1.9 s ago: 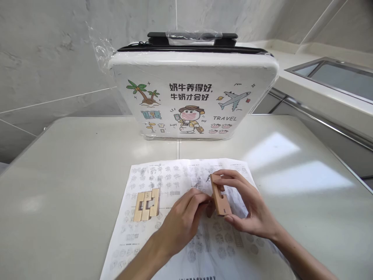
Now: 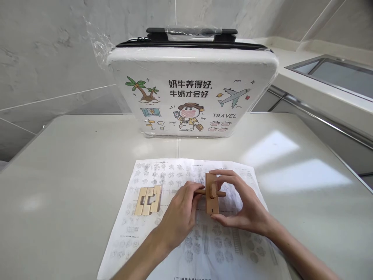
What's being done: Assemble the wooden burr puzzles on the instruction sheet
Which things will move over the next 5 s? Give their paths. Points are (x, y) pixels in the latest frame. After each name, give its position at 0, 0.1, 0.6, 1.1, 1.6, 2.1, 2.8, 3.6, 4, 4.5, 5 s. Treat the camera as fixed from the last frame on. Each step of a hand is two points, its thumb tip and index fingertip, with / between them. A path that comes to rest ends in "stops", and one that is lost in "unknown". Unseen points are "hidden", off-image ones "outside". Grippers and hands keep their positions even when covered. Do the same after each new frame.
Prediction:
dark wooden slat with slot and side cut: (212, 194) (210, 194) (211, 191) (212, 190) (226, 170) (232, 166) (228, 168) stops
dark wooden slat with central slot: (210, 193) (209, 192) (208, 188) (212, 188) (229, 169) (233, 165) stops
dark wooden slat with C-shaped notch: (213, 191) (212, 191) (214, 187) (214, 187) (227, 167) (232, 163) (224, 167) stops
light wooden notched block: (148, 201) (148, 201) (148, 201) (148, 201) (148, 201) (148, 201) (148, 201) (148, 201) (151, 201) (154, 202) (177, 190)
light wooden notched block: (156, 198) (156, 198) (156, 198) (156, 198) (156, 198) (156, 198) (156, 198) (156, 198) (157, 197) (157, 196) (176, 186)
left hand: (199, 195)/(207, 190) (199, 195)/(205, 187) (197, 197)/(199, 179) (198, 200)/(203, 176) (200, 196)/(202, 177) (196, 193)/(199, 175) (197, 195)/(200, 176) (199, 197)/(203, 178) (175, 192)/(181, 177) (162, 203)/(162, 180) (182, 192)/(182, 174)
right hand: (211, 213)/(212, 184) (211, 212)/(210, 183) (210, 208)/(211, 181) (211, 205)/(216, 182) (223, 181)/(233, 162) (227, 177)/(234, 157) (225, 178)/(228, 160) (209, 202)/(206, 204) (210, 200)/(208, 204) (212, 197)/(211, 204) (211, 195)/(210, 202)

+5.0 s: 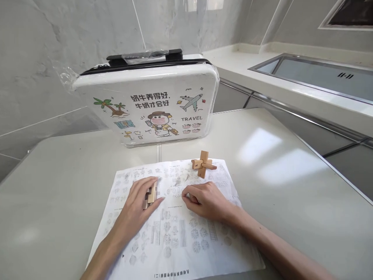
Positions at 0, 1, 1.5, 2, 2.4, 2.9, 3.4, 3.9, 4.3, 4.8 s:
light wooden notched block: hidden (161, 200) (155, 198) (157, 193) (161, 188) (163, 189) (163, 185) (159, 181) stops
light wooden notched block: (149, 195) (162, 189) (160, 193) stops
light wooden notched block: (153, 192) (175, 195) (178, 201) (183, 191) (181, 199) (181, 190) (183, 187) (181, 190) (185, 194) (181, 192)
left hand: (161, 197)/(159, 180) (171, 211)/(169, 184) (165, 213)/(160, 185) (162, 194)/(164, 178) (158, 187)/(168, 180) (166, 197)/(169, 174) (163, 192)/(172, 178) (158, 186)/(166, 174) (152, 182)/(162, 174) (157, 184)/(165, 177)
right hand: (188, 195)/(188, 202) (181, 207)/(172, 191) (182, 201)/(179, 198) (184, 193)/(184, 194) (182, 196)/(188, 205) (184, 192)/(179, 183) (184, 191)/(183, 186) (183, 195)/(178, 183) (183, 195)/(181, 195) (177, 216)/(169, 208)

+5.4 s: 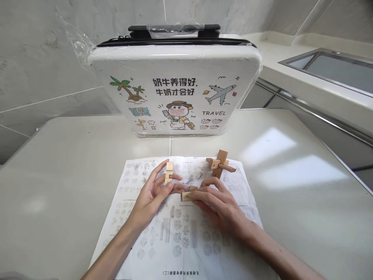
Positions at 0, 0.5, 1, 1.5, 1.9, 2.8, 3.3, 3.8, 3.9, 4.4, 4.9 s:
light wooden notched block: (169, 173) (178, 185) (188, 199) (187, 197) (188, 203) (180, 189) (184, 194) (188, 198) (188, 198) (188, 199) (186, 201)
light wooden notched block: (189, 196) (192, 196) (186, 195) (190, 195) (190, 194) (179, 182) (183, 186) (187, 191) stops
light wooden notched block: (195, 188) (195, 188) hidden hidden hidden (202, 186) (195, 194) (195, 198) (195, 198) (194, 199) (188, 198)
left hand: (173, 181)/(170, 161) (186, 197)/(179, 173) (197, 215)/(188, 184) (196, 215)/(188, 183) (197, 221)/(188, 186) (188, 202)/(176, 176) (194, 209)/(180, 180) (197, 215)/(187, 184) (197, 215)/(187, 185) (198, 215)/(188, 187) (196, 220)/(185, 186)
right hand: (197, 199)/(186, 198) (202, 198)/(194, 194) (202, 202)/(193, 201) (200, 200)/(196, 190) (200, 200)/(198, 194) (202, 189)/(198, 180) (199, 197)/(195, 191) (200, 201)/(193, 195) (200, 202)/(193, 196) (200, 202)/(191, 199) (198, 198)/(195, 193)

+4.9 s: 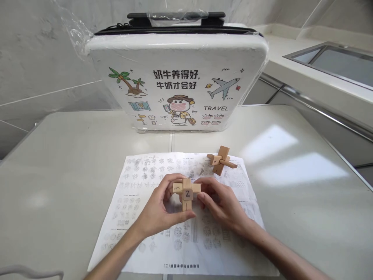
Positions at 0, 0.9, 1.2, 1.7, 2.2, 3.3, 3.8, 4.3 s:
light wooden notched block: (186, 196) (204, 170) (205, 167) (207, 163) stops
light wooden notched block: (186, 187) (204, 168) (205, 166) (207, 161) stops
light wooden notched block: (188, 194) (205, 171) (206, 169) (206, 164) stops
left hand: (196, 215)/(186, 182) (186, 190)/(180, 171) (185, 188)/(181, 172) (185, 187)/(185, 178) (186, 186)/(187, 185) stops
right hand: (199, 193)/(195, 189) (208, 173)/(207, 190) (209, 170)/(204, 181) (207, 174)/(207, 183) (205, 177)/(204, 186) stops

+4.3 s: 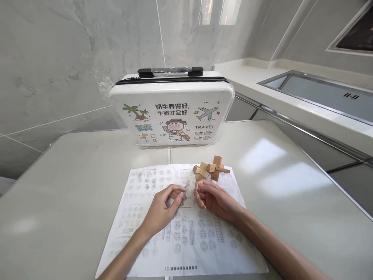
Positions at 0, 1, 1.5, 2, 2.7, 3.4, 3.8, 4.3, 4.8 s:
dark wooden slat with slot and side cut: (216, 168) (216, 168) (216, 168) (215, 168) (192, 199) (188, 209) (180, 215) (164, 189) (165, 190)
dark wooden slat with central slot: (219, 169) (219, 169) (219, 169) (217, 169) (193, 202) (188, 218) (190, 201) (194, 199) (193, 203)
dark wooden slat with C-shaped notch: (213, 168) (213, 168) (213, 168) (211, 168) (195, 201) (188, 215) (189, 204) (193, 198) (192, 202)
left hand: (185, 193)/(186, 193) (185, 197)/(188, 197) (185, 197)/(186, 196) (183, 194)/(185, 195) (189, 232)/(182, 182) (190, 262)/(193, 196) (191, 233)/(188, 222) (169, 184)/(169, 194) (171, 186)/(170, 183)
right hand: (199, 185)/(199, 192) (198, 187)/(202, 196) (213, 181)/(217, 196) (223, 167)/(227, 182) (199, 210)/(216, 231) (196, 221)/(208, 236) (196, 207)/(206, 227) (199, 204)/(210, 223) (197, 209)/(211, 229)

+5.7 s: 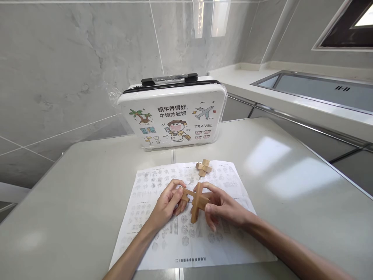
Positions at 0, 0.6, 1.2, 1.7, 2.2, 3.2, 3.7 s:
dark wooden slat with central slot: (196, 203) (206, 202) (210, 202) (211, 190) (201, 191) (201, 197) (198, 200)
dark wooden slat with C-shaped notch: (194, 198) (195, 197) (195, 196) (190, 186) (193, 204) (192, 200) (190, 203)
left hand: (184, 188)/(187, 191) (186, 190)/(188, 197) (185, 189)/(186, 197) (181, 183)/(181, 191) (191, 191)/(190, 195) (189, 192)/(189, 185) (202, 210)/(198, 188)
right hand: (203, 207)/(193, 193) (206, 195)/(201, 195) (208, 192)/(203, 192) (209, 181)/(204, 185) (202, 192)/(198, 186) (202, 196)/(200, 191) (201, 197)/(198, 195)

